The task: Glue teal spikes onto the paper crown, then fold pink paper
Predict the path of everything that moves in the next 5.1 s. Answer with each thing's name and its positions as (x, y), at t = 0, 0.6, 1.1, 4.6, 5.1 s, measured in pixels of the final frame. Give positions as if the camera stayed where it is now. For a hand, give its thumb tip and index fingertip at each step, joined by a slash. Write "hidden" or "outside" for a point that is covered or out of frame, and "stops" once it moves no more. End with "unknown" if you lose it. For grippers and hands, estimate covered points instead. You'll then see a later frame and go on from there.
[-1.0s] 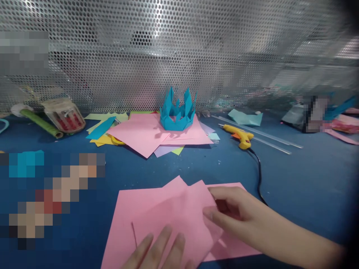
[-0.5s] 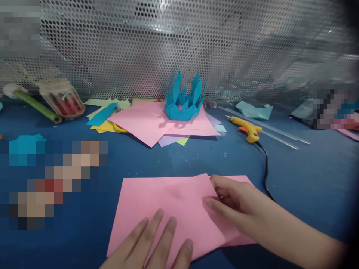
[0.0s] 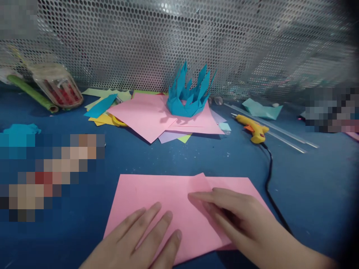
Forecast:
right hand: (208, 205)/(188, 207) (207, 204)/(192, 205) (213, 207)/(188, 193) (222, 210)/(195, 186) (219, 208)/(194, 186)

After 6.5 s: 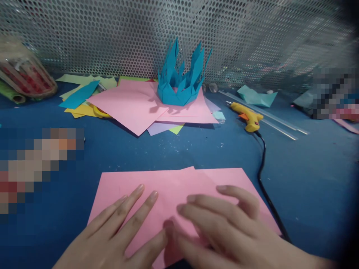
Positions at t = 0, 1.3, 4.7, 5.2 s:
creased pink paper sheet: (168, 213) (167, 212) hidden (189, 263)
left hand: (141, 237)/(170, 219) (151, 256)/(175, 226) unknown
right hand: (198, 234)/(174, 231) (196, 263)/(180, 257) (206, 195)/(192, 180) (180, 246)/(166, 197)

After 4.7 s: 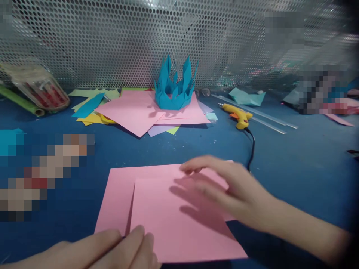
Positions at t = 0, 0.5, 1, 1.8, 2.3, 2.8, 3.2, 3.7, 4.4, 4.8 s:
creased pink paper sheet: hidden (184, 231) (195, 223) (169, 220) (163, 226) (163, 226) (162, 226) (162, 227) (163, 230) (160, 235)
right hand: (195, 177)/(184, 167) (177, 219)/(165, 184) (183, 182)/(187, 195) (188, 147)/(185, 151) (191, 137)/(188, 140) (195, 131)/(188, 120) (190, 142)/(188, 147) (191, 136)/(193, 143) (178, 159)/(167, 153) (156, 192)/(154, 194)

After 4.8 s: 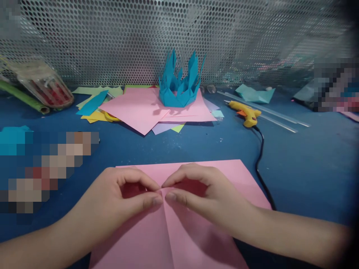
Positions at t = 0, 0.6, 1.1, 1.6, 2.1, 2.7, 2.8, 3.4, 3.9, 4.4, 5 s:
creased pink paper sheet: (168, 235) (170, 238) (171, 229) (175, 223) (174, 223) (174, 203) (172, 200) (171, 202) (173, 200) (174, 198) (140, 177)
small pink paper piece: hidden hidden hidden hidden hidden hidden hidden hidden hidden (207, 193) (195, 169)
left hand: (161, 193)/(162, 197) (160, 199)/(160, 208) (155, 180)/(152, 183) (146, 194)/(165, 180) (148, 191)/(167, 180) (160, 231)/(162, 173) (160, 220)/(161, 169) (158, 244)/(169, 181) (156, 240)/(172, 193) (144, 252)/(180, 215) (158, 224)/(180, 197)
right hand: (164, 191)/(161, 193) (162, 196)/(161, 199) (171, 172)/(171, 182) (180, 162)/(172, 151) (181, 163)/(173, 155) (188, 155)/(184, 136) (190, 156)/(185, 138) (195, 165)/(186, 145) (195, 167)/(188, 142) (198, 164)/(191, 140) (201, 171)/(193, 136)

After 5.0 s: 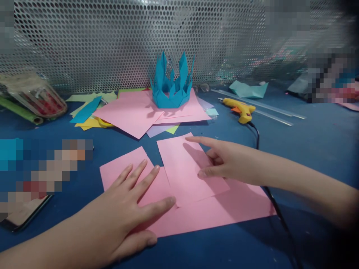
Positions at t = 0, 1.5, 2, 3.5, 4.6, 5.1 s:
creased pink paper sheet: (135, 183) (127, 177) (125, 171) (121, 169) (130, 153) (130, 153)
small pink paper piece: (191, 170) (160, 224) (151, 223) (152, 214) (121, 227) (121, 227)
long pink paper strip: (205, 211) (189, 195) (188, 196) (206, 79) (168, 194) (169, 207)
left hand: (155, 231)/(176, 201) (138, 241)/(182, 218) outside/(165, 201) (158, 233)/(168, 182) (143, 214)/(168, 205) (129, 175)/(135, 161)
right hand: (196, 173)/(188, 137) (200, 208)/(176, 152) (200, 202)/(179, 148) (227, 91)/(234, 103) (197, 136)/(188, 135) (174, 176)/(173, 181)

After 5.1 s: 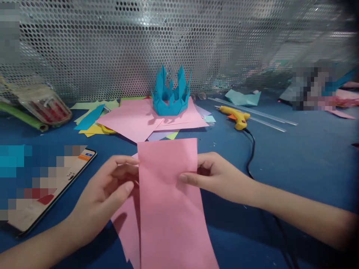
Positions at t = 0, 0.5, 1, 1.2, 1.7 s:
long pink paper strip: (171, 209) (168, 227) (162, 228) (161, 227) (158, 220)
left hand: (133, 179)/(138, 166) (146, 176)/(143, 187) (137, 178)/(140, 184) (136, 176)/(140, 180) (139, 178)/(138, 184)
right hand: (176, 180)/(174, 186) (161, 170)/(158, 157) (143, 174)/(144, 181) (143, 175)/(143, 182) (154, 159)/(153, 167)

